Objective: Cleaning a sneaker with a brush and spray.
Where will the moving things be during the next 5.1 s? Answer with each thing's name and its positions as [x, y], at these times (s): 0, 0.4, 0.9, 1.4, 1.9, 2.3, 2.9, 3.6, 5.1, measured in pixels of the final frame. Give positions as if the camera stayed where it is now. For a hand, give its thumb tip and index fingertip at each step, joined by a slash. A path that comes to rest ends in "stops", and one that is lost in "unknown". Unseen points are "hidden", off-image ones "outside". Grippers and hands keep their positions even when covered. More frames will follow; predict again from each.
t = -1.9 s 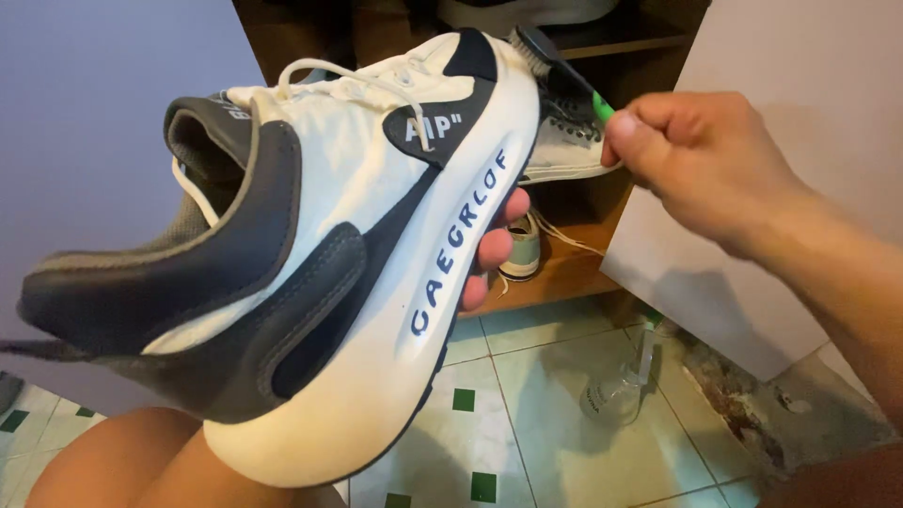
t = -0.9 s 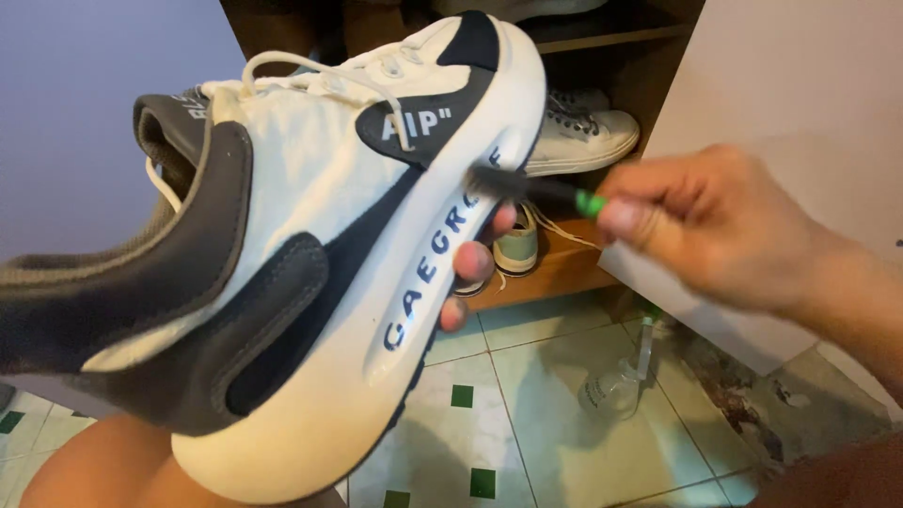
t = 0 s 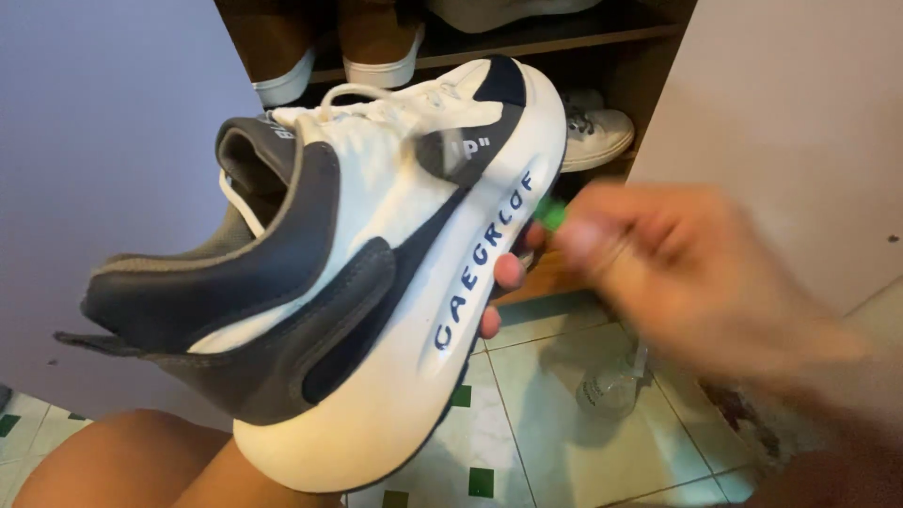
white, navy and grey sneaker: [360, 261] [350, 252] [373, 268] [379, 263] [413, 231] [371, 220] [364, 253] [358, 259] [350, 264]
black and green toothbrush: [547, 213] [531, 257] [565, 206] [627, 151] [655, 131] [642, 120] [573, 300] [625, 193] [602, 235]
left hand: [401, 210]/[502, 211] [404, 199]/[505, 189] [386, 163]/[520, 177] [409, 167]/[534, 197] [424, 143]/[548, 132] [391, 136]/[524, 141] [504, 273]/[520, 211] [375, 209]/[493, 204] [360, 222]/[492, 230]
right hand: [572, 239]/[551, 265] [562, 289]/[556, 313] [601, 208]/[595, 243] [624, 191]/[627, 228] [662, 172]/[655, 210] [634, 158]/[630, 197] [610, 264]/[620, 273] [628, 210]/[651, 243] [623, 229]/[634, 255]

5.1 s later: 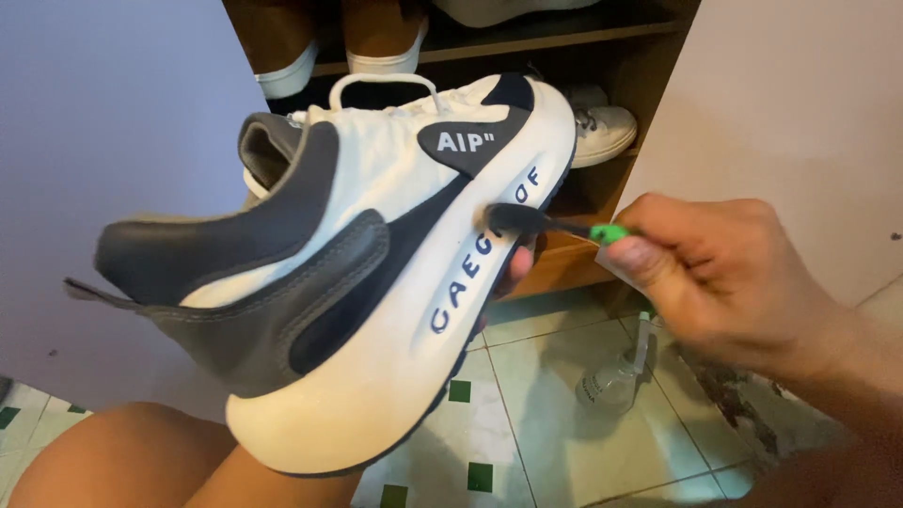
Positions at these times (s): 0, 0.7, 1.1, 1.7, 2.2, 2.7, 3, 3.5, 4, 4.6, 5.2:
white, navy and grey sneaker: [353, 261] [328, 290] [314, 289] [385, 262] [400, 257] [442, 218] [466, 224] [484, 220] [463, 226] [468, 245] [513, 267]
black and green toothbrush: [607, 233] [644, 141] [645, 206] [602, 226] [553, 332] [590, 307] [579, 304] [620, 224] [662, 231] [635, 263] [626, 219]
left hand: [363, 218]/[497, 227] [325, 216]/[489, 218] [371, 272]/[474, 216] [419, 206]/[502, 194] [457, 194]/[503, 187] [418, 203]/[465, 174] [405, 224]/[467, 187] [410, 237]/[481, 222] [387, 230]/[457, 219] [377, 200]/[437, 216] [435, 185]/[479, 212]
right hand: [628, 226]/[638, 253] [645, 165]/[652, 195] [649, 229]/[657, 266] [615, 242]/[617, 276] [579, 331]/[596, 364] [603, 324]/[611, 358] [596, 333]/[615, 341] [628, 249]/[639, 277] [657, 250]/[663, 271] [657, 281]/[665, 290] [632, 251]/[659, 266]

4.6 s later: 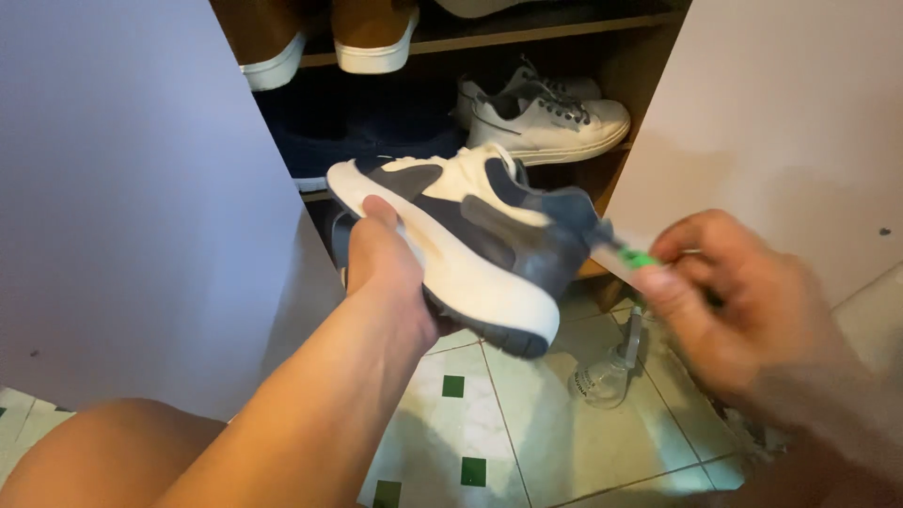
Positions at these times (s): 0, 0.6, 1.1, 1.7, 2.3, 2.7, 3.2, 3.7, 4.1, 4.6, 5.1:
white, navy and grey sneaker: [466, 240] [512, 262] [520, 266] [516, 265] [502, 263] [500, 273] [496, 264] [485, 251] [482, 236] [478, 223] [490, 202]
black and green toothbrush: [635, 258] [625, 213] [641, 247] [644, 233] [673, 226] [641, 245] [658, 321] [617, 236] [633, 231] [669, 219] [644, 220]
left hand: [373, 194]/[434, 211] [432, 178]/[477, 206] [454, 171]/[500, 214] [442, 175]/[494, 208] [431, 165]/[494, 201] [425, 178]/[484, 211] [431, 177]/[476, 205] [409, 170]/[458, 193] [378, 202]/[445, 214] [379, 226]/[448, 213] [422, 218]/[494, 197]
right hand: [657, 276]/[665, 285] [632, 246]/[659, 261] [675, 227]/[695, 236] [667, 238]/[694, 248] [701, 272]/[727, 274] [682, 268]/[707, 267] [664, 312]/[695, 308] [639, 283]/[681, 292] [672, 252]/[670, 267] [670, 245]/[665, 260] [652, 248]/[638, 257]

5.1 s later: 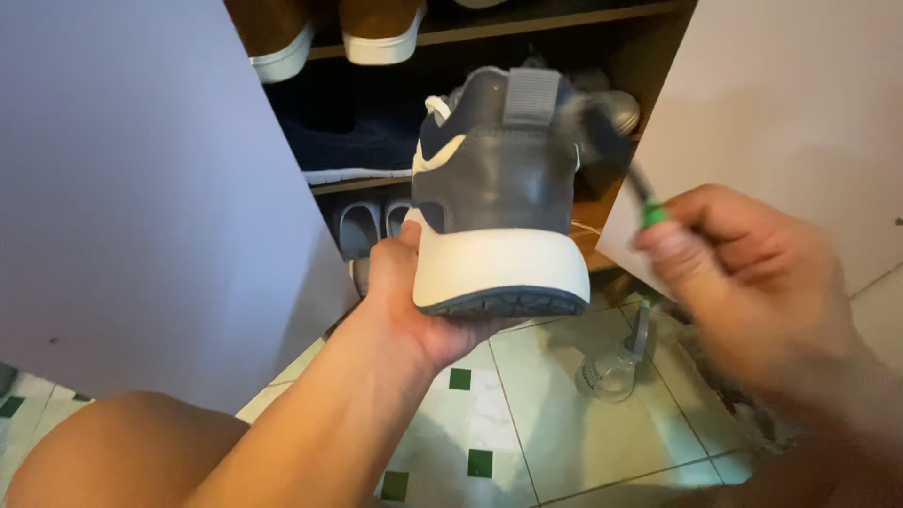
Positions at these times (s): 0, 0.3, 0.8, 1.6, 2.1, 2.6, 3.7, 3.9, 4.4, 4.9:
white, navy and grey sneaker: [497, 198] [476, 186] [450, 235] [431, 265] [412, 282] [369, 298] [353, 287] [353, 290] [372, 269] [410, 256]
black and green toothbrush: [652, 214] [646, 222] [620, 217] [656, 196] [653, 210] [674, 212] [672, 195] [681, 178] [615, 248] [633, 206]
left hand: [429, 215]/[501, 192] [461, 215]/[535, 209] [507, 190]/[576, 191] [469, 204]/[576, 204] [438, 225]/[558, 221] [366, 239]/[512, 235] [379, 226]/[510, 226] [392, 223]/[507, 232] [415, 231]/[513, 236] [436, 181]/[545, 191]
right hand: [660, 243]/[646, 252] [643, 254]/[631, 268] [629, 240]/[603, 268] [658, 235]/[648, 257] [676, 215]/[672, 244] [679, 229]/[683, 248] [679, 214]/[681, 243] [673, 218]/[680, 247] [611, 288]/[619, 311] [639, 234]/[645, 267]

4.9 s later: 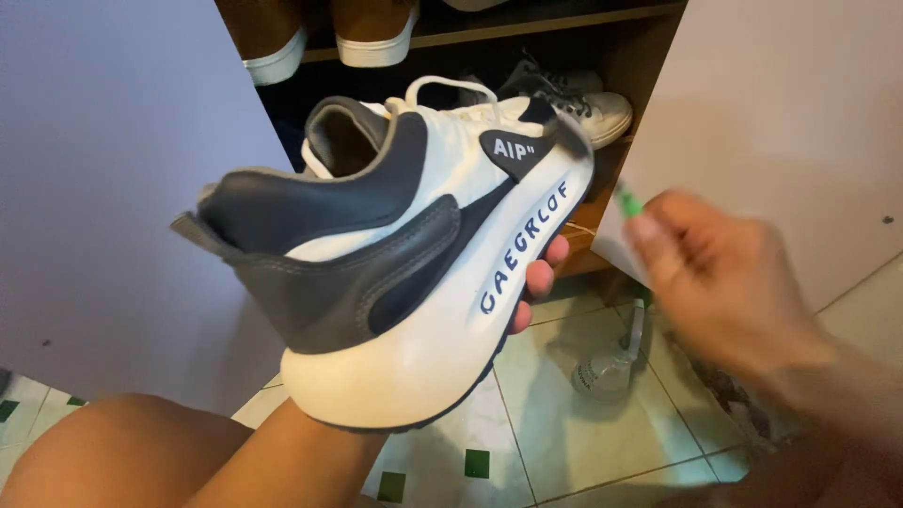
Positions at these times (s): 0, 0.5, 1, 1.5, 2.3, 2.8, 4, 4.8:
white, navy and grey sneaker: [409, 251] [394, 244] [395, 248] [399, 254] [395, 256] [378, 253] [369, 271] [439, 289]
black and green toothbrush: [628, 203] [597, 278] [661, 188] [621, 181] [653, 169] [674, 173] [654, 189] [658, 142]
left hand: [435, 176]/[542, 187] [420, 182]/[526, 187] [421, 190]/[529, 208] [409, 213]/[534, 227] [437, 182]/[539, 206] [413, 197]/[514, 208] [368, 232]/[502, 231] [392, 224]/[446, 225]
right hand: [634, 231]/[639, 263] [615, 281]/[623, 283] [674, 209]/[674, 219] [638, 193]/[628, 182] [656, 193]/[639, 193] [681, 212]/[676, 226] [647, 212]/[659, 234] [663, 163]/[668, 187]

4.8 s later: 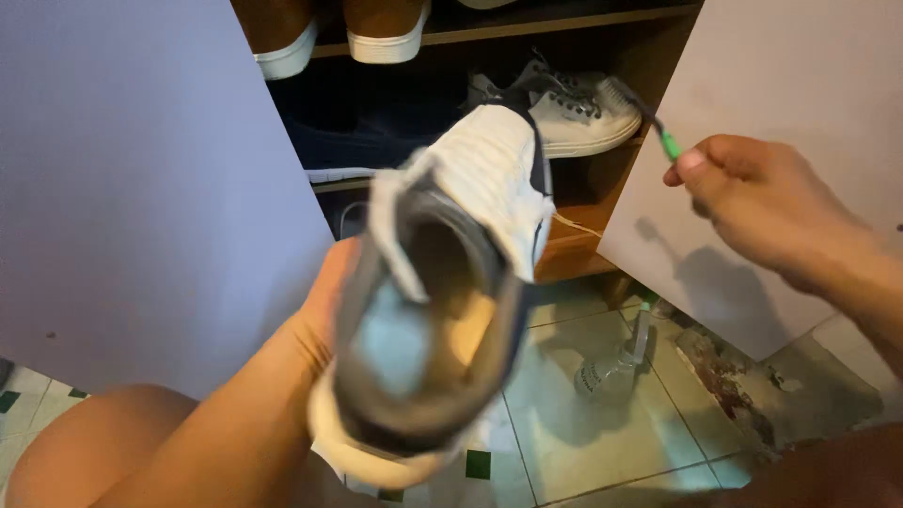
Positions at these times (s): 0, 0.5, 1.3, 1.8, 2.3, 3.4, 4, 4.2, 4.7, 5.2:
white, navy and grey sneaker: [444, 289] [480, 292] [491, 292] [501, 286] [508, 293] [507, 296] [495, 315] [487, 320] [477, 333] [496, 321]
black and green toothbrush: [669, 144] [631, 152] [637, 153] [583, 191] [646, 140] [604, 154] [663, 97] [626, 125] [572, 185] [607, 153]
left hand: [398, 224]/[452, 225] [415, 211]/[482, 228] [455, 217]/[509, 254] [482, 222]/[514, 245] [493, 231]/[514, 239] [478, 266]/[507, 255] [473, 267]/[512, 276] [469, 266]/[505, 278] [475, 273]/[502, 285] [486, 278]/[507, 287]
right hand: [675, 166]/[679, 190] [632, 185]/[635, 191] [661, 165]/[672, 160] [631, 182]/[639, 173] [641, 179]/[654, 168] [614, 186]/[612, 172] [682, 101]/[680, 101] [663, 98]/[660, 104] [629, 157]/[620, 153] [649, 144]/[643, 140]

